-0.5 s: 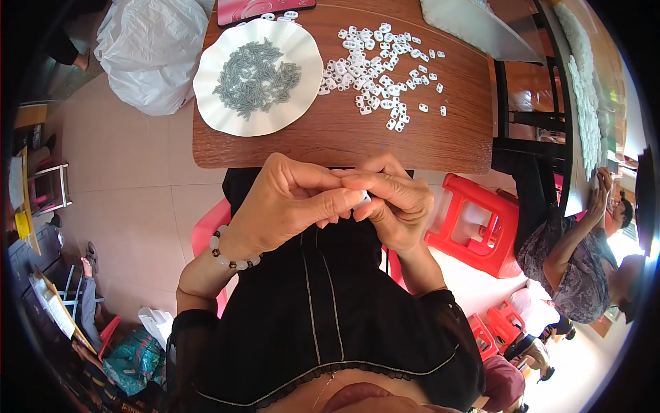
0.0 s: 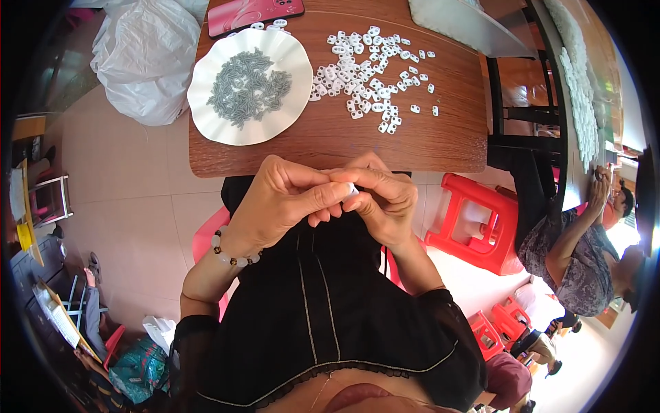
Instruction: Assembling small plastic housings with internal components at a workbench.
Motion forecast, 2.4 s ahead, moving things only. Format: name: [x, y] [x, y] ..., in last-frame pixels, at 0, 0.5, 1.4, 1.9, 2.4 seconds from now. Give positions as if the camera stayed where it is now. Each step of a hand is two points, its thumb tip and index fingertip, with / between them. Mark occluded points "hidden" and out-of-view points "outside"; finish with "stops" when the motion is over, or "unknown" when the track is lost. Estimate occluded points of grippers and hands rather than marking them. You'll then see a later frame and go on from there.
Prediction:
small white plastic housing: [351, 191] [356, 199] [349, 165] [347, 155] [361, 143]
left hand: [345, 187]/[348, 197] [349, 192]/[352, 207] [338, 158]/[348, 174] [337, 148]/[349, 161] [348, 143]/[361, 150]
right hand: [344, 206]/[336, 174] [350, 216]/[336, 180] [358, 175]/[333, 143] [356, 158]/[333, 133] [373, 143]/[350, 127]

